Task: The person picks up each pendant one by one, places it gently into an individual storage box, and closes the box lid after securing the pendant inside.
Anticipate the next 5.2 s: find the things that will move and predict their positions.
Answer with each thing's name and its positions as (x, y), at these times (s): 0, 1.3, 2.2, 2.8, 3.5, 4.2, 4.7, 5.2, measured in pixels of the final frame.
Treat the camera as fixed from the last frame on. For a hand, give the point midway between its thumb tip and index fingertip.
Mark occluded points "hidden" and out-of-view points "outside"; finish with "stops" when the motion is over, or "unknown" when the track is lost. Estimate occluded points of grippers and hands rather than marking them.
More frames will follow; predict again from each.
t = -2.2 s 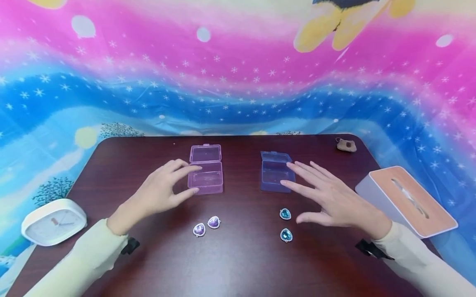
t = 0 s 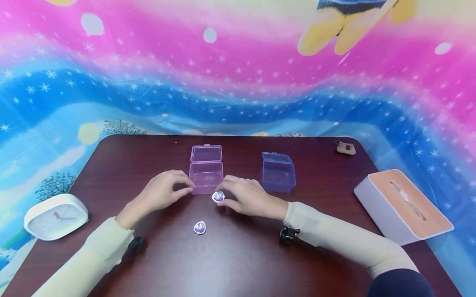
purple gem pendant: (218, 196) (211, 174) (211, 176) (214, 179) stops
purple gem pendant: (200, 228) (200, 228) (200, 228) (200, 228) (200, 228) (199, 227) (200, 223) (205, 185)
right hand: (213, 199) (206, 175) (206, 177) (207, 177) (199, 197) (196, 228) (196, 224) (201, 189)

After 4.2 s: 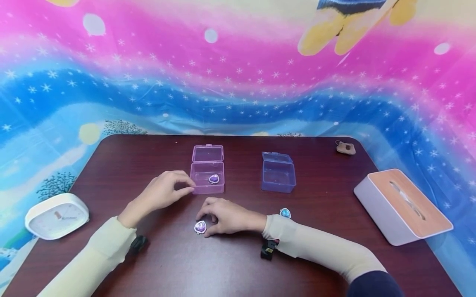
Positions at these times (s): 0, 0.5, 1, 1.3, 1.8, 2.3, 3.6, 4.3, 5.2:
purple gem pendant: (200, 227) (201, 222) (205, 185) (204, 175) (201, 171) (200, 175) (199, 179) stops
left hand: (191, 188) (191, 189) (191, 189) (191, 189) (191, 189) (192, 189) (192, 189) (202, 176) (265, 184)
right hand: (196, 227) (197, 224) (202, 188) (201, 178) (198, 174) (196, 177) (195, 179) (231, 170) (282, 214)

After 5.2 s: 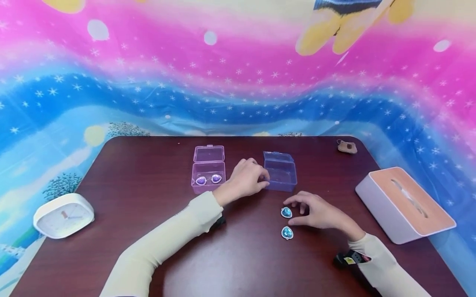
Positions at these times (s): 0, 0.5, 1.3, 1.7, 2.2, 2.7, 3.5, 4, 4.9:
blue gem pendant: (286, 212) (287, 212) (288, 212) (289, 208) (286, 175) (277, 169) (271, 172) (271, 174) (270, 180)
right hand: (283, 213) (282, 214) (283, 214) (283, 210) (280, 178) (272, 171) (267, 174) (266, 176) (282, 219)

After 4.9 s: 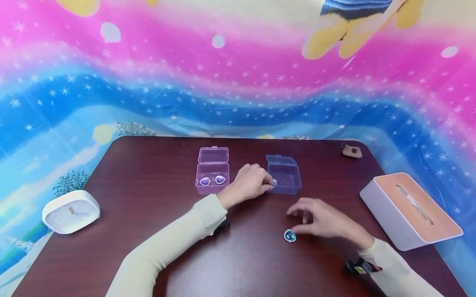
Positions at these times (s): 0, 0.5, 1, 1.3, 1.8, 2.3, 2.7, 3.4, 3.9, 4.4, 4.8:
blue gem pendant: (289, 236) (290, 236) (290, 233) (294, 224) (299, 197) (294, 178) (292, 174) (290, 182) (286, 186) stops
left hand: (270, 186) (270, 186) (270, 186) (270, 186) (270, 186) (271, 187) (271, 187) (271, 187) (271, 187) (272, 177) (268, 175)
right hand: (285, 221) (280, 237) (283, 236) (286, 226) (293, 200) (288, 180) (286, 175) (284, 183) (284, 182) (291, 163) (292, 160)

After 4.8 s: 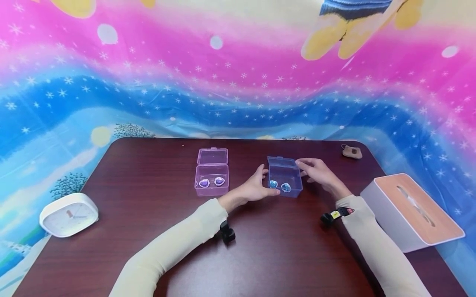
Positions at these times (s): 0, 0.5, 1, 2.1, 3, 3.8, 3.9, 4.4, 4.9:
left hand: (268, 177) (272, 176) (272, 176) (273, 175) (273, 173) (261, 164) (246, 160) (197, 173) (199, 176)
right hand: (292, 161) (290, 160) (290, 160) (294, 159) (291, 175) (278, 166) (264, 165) (224, 156) (218, 159)

